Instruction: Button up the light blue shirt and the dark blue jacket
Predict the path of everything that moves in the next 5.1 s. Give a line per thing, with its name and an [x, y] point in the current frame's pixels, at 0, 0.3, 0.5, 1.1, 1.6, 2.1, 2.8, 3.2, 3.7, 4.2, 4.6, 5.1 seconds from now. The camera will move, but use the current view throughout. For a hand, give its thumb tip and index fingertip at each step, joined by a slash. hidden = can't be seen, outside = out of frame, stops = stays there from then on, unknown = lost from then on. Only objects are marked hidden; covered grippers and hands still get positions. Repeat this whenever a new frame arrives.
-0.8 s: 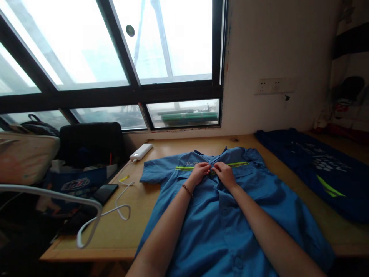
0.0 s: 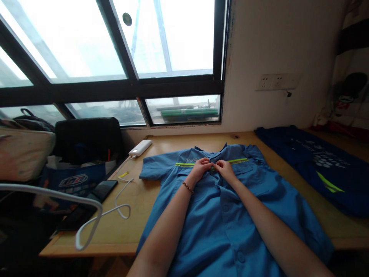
light blue shirt: [224, 200] [224, 200] [225, 200] [224, 199] [224, 199] [223, 199] [223, 200] [219, 196] stops
left hand: [214, 164]/[211, 161] [212, 163]/[209, 161] [213, 164]/[211, 162] [215, 165]/[211, 161] [217, 168]/[213, 168] [219, 167]/[213, 166] [212, 171]/[208, 162] [205, 165]/[205, 156] [213, 169]/[213, 170] [211, 165]/[206, 165] stops
right hand: [213, 164]/[215, 167] [213, 163]/[215, 166] [214, 164]/[215, 167] [215, 162]/[215, 166] [216, 162]/[218, 169] [218, 160]/[222, 166] [230, 154]/[230, 154] [212, 174]/[208, 169] [215, 171]/[214, 166] [213, 169]/[213, 171] [212, 170]/[213, 171] [212, 170]/[211, 169]

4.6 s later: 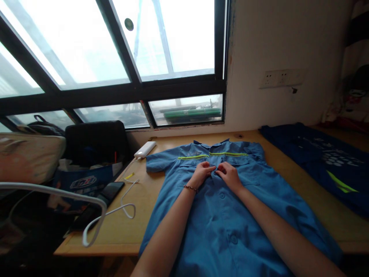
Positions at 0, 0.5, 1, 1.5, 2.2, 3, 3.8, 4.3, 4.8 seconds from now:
light blue shirt: [223, 195] [222, 195] [222, 196] [222, 196] [222, 196] [222, 196] [222, 194] [221, 188] [223, 190]
left hand: [216, 167]/[211, 167] [215, 167]/[210, 164] [214, 168]/[210, 163] [215, 167]/[211, 163] [219, 170]/[216, 162] [220, 172]/[217, 168] [213, 169]/[212, 165] [211, 155]/[212, 152] [220, 172]/[218, 168]
right hand: [217, 171]/[218, 171] [217, 170]/[216, 169] [217, 170]/[217, 169] [215, 169]/[218, 173] [218, 166]/[219, 171] [221, 166]/[222, 172] [228, 160]/[227, 160] [218, 175]/[218, 165] [219, 173]/[219, 171]

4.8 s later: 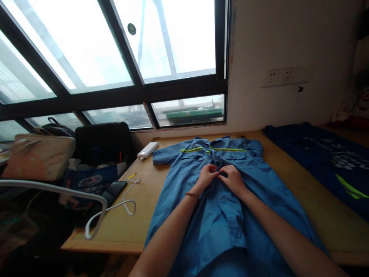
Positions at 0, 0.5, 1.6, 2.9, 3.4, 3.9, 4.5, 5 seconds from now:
light blue shirt: [223, 192] [222, 194] [220, 194] [221, 193] [218, 186] [219, 186] [219, 188] [219, 189]
left hand: [220, 173]/[218, 169] [216, 171]/[214, 170] [217, 167]/[218, 167] [207, 172]/[211, 167] [209, 162]/[211, 162] [219, 172]/[219, 166] [223, 180]/[221, 176] [221, 170]/[216, 172]
right hand: [219, 175]/[219, 172] [220, 174]/[221, 174] [221, 175]/[219, 178] [233, 161]/[235, 166] [219, 192]/[222, 177] [224, 189]/[223, 169] [230, 170]/[226, 170] [224, 179]/[224, 177]

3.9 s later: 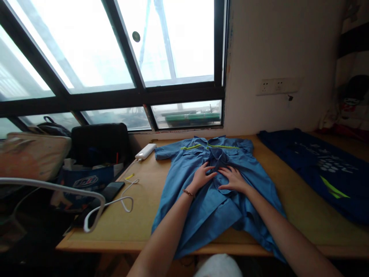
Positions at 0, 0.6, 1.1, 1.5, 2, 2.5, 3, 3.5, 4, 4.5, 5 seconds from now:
left hand: [215, 173]/[215, 168] [218, 180]/[217, 177] [217, 171]/[212, 173] [216, 176]/[213, 171] [217, 177]/[214, 171] [217, 175]/[214, 170] [219, 174]/[218, 173] [211, 177]/[213, 175] [198, 163]/[200, 162] [214, 180]/[211, 177] [217, 177]/[214, 177]
right hand: [220, 189]/[218, 171] [225, 171]/[221, 171] [220, 179]/[219, 178] [218, 179]/[218, 176] [218, 178]/[220, 177] [218, 178]/[218, 179] [220, 173]/[217, 173] [232, 164]/[232, 167] [222, 171]/[219, 171] [218, 180]/[216, 171] [218, 177]/[218, 176]

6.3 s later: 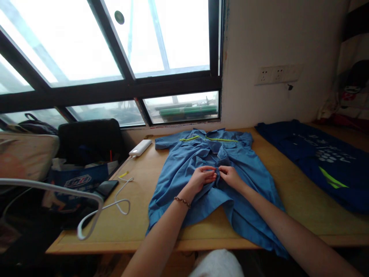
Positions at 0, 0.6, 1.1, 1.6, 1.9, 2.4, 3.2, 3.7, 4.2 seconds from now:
light blue shirt: [212, 179] [210, 179] [210, 182] [216, 180] [183, 114] [145, 145] stops
dark blue jacket: [320, 158] [320, 158] [320, 158] [320, 158] [320, 158] [320, 158] [333, 160] [268, 187] [248, 232]
left hand: [216, 172]/[216, 169] [220, 176]/[215, 174] [212, 173]/[191, 153] [212, 156]/[211, 152] [172, 123]/[171, 116] [181, 164]/[171, 155] [195, 171]/[195, 168] [199, 178]/[202, 166] [170, 160]/[168, 160]
right hand: [217, 172]/[216, 175] [216, 168]/[217, 175] [224, 164]/[222, 165] [219, 168]/[214, 158] [228, 160]/[222, 156] [219, 167]/[216, 169] [304, 162]/[307, 165] [298, 198]/[290, 194] [274, 155]/[265, 154]

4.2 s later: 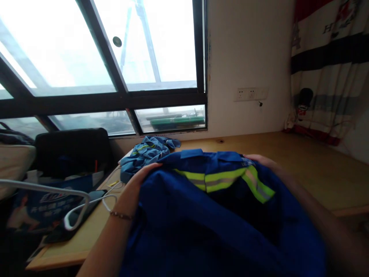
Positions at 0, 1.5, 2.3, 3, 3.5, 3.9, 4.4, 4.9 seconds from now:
dark blue jacket: [222, 215] [213, 207] [209, 198] [206, 198] stops
left hand: [161, 166]/[160, 166] [159, 164]/[146, 158] [206, 171]/[205, 170] [204, 169]/[202, 168] [204, 171]/[202, 168] [203, 170]/[203, 167] [207, 171]/[199, 169] [205, 177]/[200, 171]
right hand: [242, 158]/[238, 158] [268, 150]/[271, 147] [215, 160]/[211, 159] [206, 167]/[205, 167] [205, 168]/[206, 169] [205, 167]/[206, 169] [206, 166]/[207, 170] [216, 158]/[216, 158]

